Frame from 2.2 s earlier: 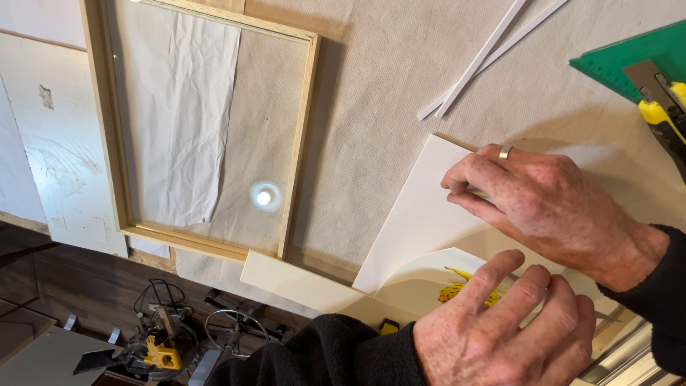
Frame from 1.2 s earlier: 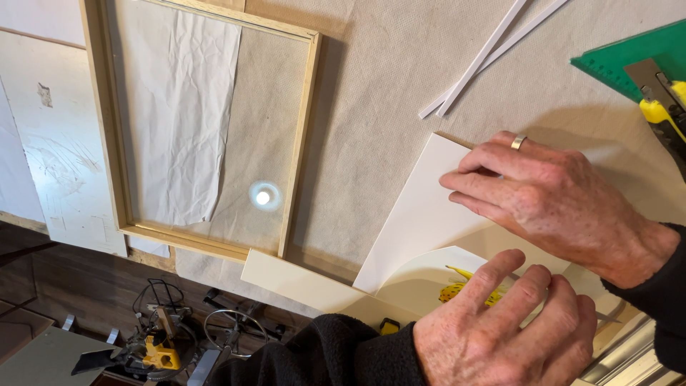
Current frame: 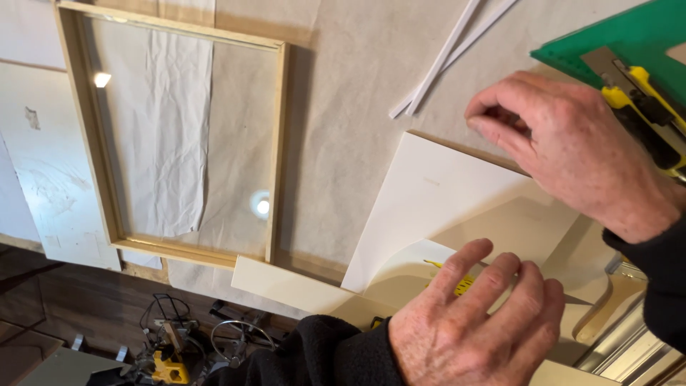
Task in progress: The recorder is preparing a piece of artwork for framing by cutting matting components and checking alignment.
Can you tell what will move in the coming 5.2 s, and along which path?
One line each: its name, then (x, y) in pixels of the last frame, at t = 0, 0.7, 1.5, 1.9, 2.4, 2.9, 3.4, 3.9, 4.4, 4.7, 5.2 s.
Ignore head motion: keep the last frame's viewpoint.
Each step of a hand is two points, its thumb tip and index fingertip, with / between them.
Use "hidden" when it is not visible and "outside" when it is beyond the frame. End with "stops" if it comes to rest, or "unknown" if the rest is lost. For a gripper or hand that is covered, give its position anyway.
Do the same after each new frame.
yellow fish painting on paper: (456, 287) (476, 285) (495, 288) stops
small white tape backing scrap: (469, 124) (563, 136) (569, 140) stops
right hand: (481, 129)/(482, 119) (568, 139)/(573, 126) (547, 235)/(553, 220) (542, 235)/(545, 219) (542, 234)/(542, 219) (541, 232)/(542, 218) (545, 230)/(542, 221) (543, 223)/(545, 214) (544, 232)/(541, 220) (543, 232)/(539, 220) (540, 227)/(540, 219)

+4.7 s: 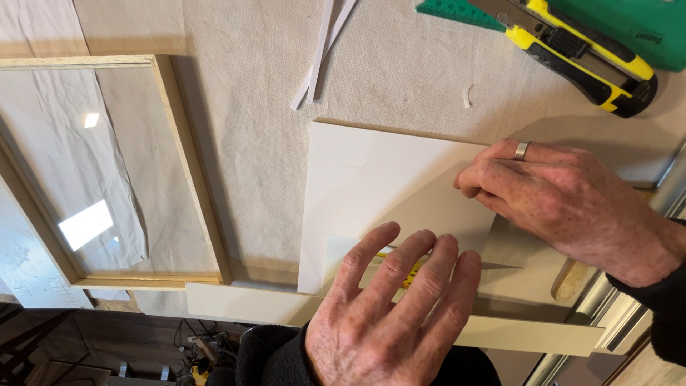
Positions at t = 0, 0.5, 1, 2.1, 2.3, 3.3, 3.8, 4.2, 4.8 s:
left hand: (461, 285)/(472, 257) (460, 285)/(471, 258) (460, 282)/(469, 256) (457, 286)/(468, 255) (458, 282)/(469, 254) (456, 287)/(468, 254) (456, 285)/(468, 254) (455, 297)/(468, 251) (443, 263)/(457, 226)
right hand: (484, 197)/(472, 186) (480, 192)/(473, 184) (481, 192)/(469, 185) (476, 192)/(464, 177) (482, 197)/(463, 183) (486, 192)/(465, 184) (496, 190)/(460, 179) (511, 190)/(470, 178) (515, 105)/(511, 96)

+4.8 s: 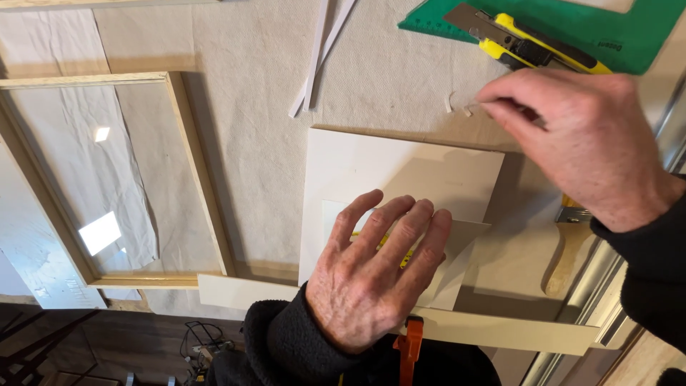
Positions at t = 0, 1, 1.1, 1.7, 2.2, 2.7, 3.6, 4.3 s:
yellow fish painting on paper: (397, 252) (394, 234) (394, 238) (394, 233) (396, 234) (395, 235) (391, 228) (391, 228)
left hand: (433, 247)/(443, 213) (325, 194)/(310, 152) (324, 192)/(310, 153) (341, 190)/(338, 157) (338, 186)/(338, 161) (339, 185)/(338, 161) (357, 214)/(346, 171) (361, 213)/(347, 162)
right hand: (495, 110)/(490, 102) (457, 223)/(473, 188) (456, 222)/(475, 187) (449, 214)/(467, 183) (449, 214)/(465, 184) (448, 211)/(466, 186) (440, 228)/(449, 184) (432, 227)/(449, 181)

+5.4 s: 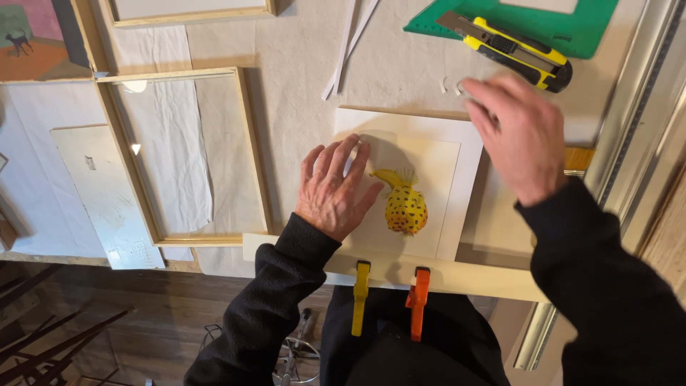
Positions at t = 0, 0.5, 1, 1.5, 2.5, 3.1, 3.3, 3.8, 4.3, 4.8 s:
yellow fish painting on paper: (404, 198) (404, 198) (404, 198) (404, 198) (404, 198) (404, 198) (404, 198) (404, 198) (426, 188) (425, 183)
white backing board: (402, 187) (402, 187) (402, 187) (402, 187) (402, 187) (402, 187) (402, 187) (402, 187) (425, 177) (425, 170)
long cream mat strip: (394, 270) (394, 270) (394, 270) (394, 270) (394, 270) (394, 270) (394, 270) (394, 270) (422, 285) (409, 286)
yellow spring clamp: (360, 298) (360, 298) (360, 298) (360, 298) (360, 298) (360, 298) (360, 298) (360, 298) (379, 296) (363, 297)
orange spring clamp: (418, 303) (418, 303) (418, 303) (418, 303) (418, 303) (418, 303) (418, 303) (418, 303) (440, 326) (428, 337)
left hand: (379, 183)/(364, 145) (328, 262)/(316, 237) (312, 370)/(304, 356) outside outside/(237, 385) (360, 358)/(375, 342) (411, 335)/(413, 305) (413, 300)/(410, 272) (417, 289)/(410, 263) (407, 294)/(399, 266)
right hand: (474, 101)/(468, 87) (463, 80)/(463, 79) (437, 119)/(434, 119) (275, 255)/(275, 250) (283, 279)/(283, 270) (445, 273)/(443, 244) (461, 193)/(459, 157) (456, 145)/(454, 101) (453, 139)/(452, 104) (467, 128)/(464, 89)

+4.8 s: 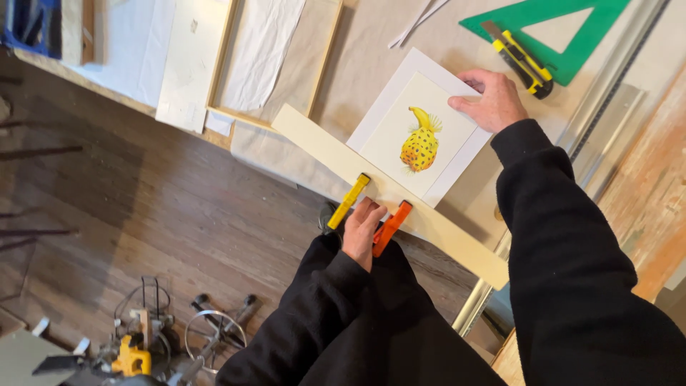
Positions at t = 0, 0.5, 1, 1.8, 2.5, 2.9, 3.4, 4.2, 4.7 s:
yellow fish painting on paper: (418, 137) (444, 101) (399, 182) (395, 180) (395, 175) (389, 170) (377, 167) (384, 158) (384, 158)
white backing board: (421, 127) (447, 74) (396, 166) (387, 170) (388, 169) (385, 172) (376, 175) (383, 169) (383, 169)
long cream mat strip: (388, 193) (361, 84) (423, 104) (423, 115) (424, 112) (416, 112) (408, 116) stops
yellow spring clamp: (348, 202) (331, 35) (447, 75) (454, 93) (456, 90) (450, 91) (443, 95) (447, 87) (449, 91)
orange spring clamp: (391, 227) (338, 122) (393, 58) (419, 75) (425, 75) (414, 74) (401, 53) outside outside
left hand: (381, 210)/(380, 197) (368, 74)/(352, 74) (420, 116)/(406, 88) (419, 125)/(420, 94) (423, 117)/(420, 91) (410, 100)/(417, 98) (408, 110)/(413, 104) (412, 121)/(417, 115) (409, 118)/(416, 114)
right hand: (457, 103)/(461, 80) (487, 120)/(507, 99) (384, 247)/(393, 228) (359, 242)/(368, 224) (360, 239)/(367, 223) (389, 254)/(391, 237) (489, 132)/(490, 102) (464, 71)/(467, 75) (464, 57)/(459, 65)

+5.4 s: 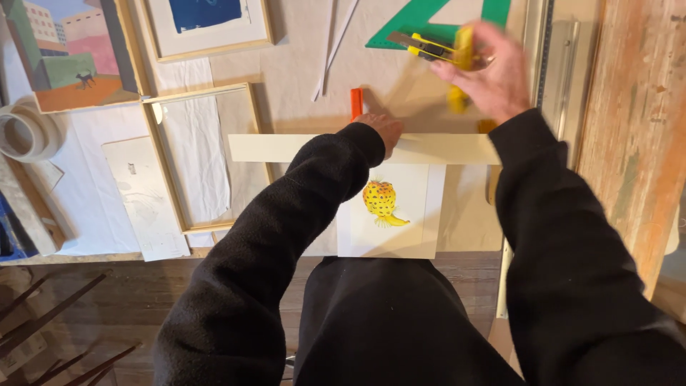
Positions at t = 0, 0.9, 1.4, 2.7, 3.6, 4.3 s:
long cream mat strip: (391, 148) (389, 145) (379, 145) (374, 152) (391, 143) (398, 151)
yellow spring clamp: (461, 66) (540, 69) stops
orange spring clamp: (357, 104) (357, 104) (357, 104) (258, 76) (351, 277) (325, 281)
left hand: (384, 137)/(386, 139) (384, 143)/(389, 137) (388, 103)/(366, 95) (312, 73)/(293, 42) (368, 275)/(356, 245) (350, 279)/(331, 250)
right hand: (441, 65)/(457, 33) (409, 144)/(404, 118) (406, 144)/(398, 123) (407, 151)/(396, 140) (435, 146)/(423, 133) (443, 154)/(431, 138)

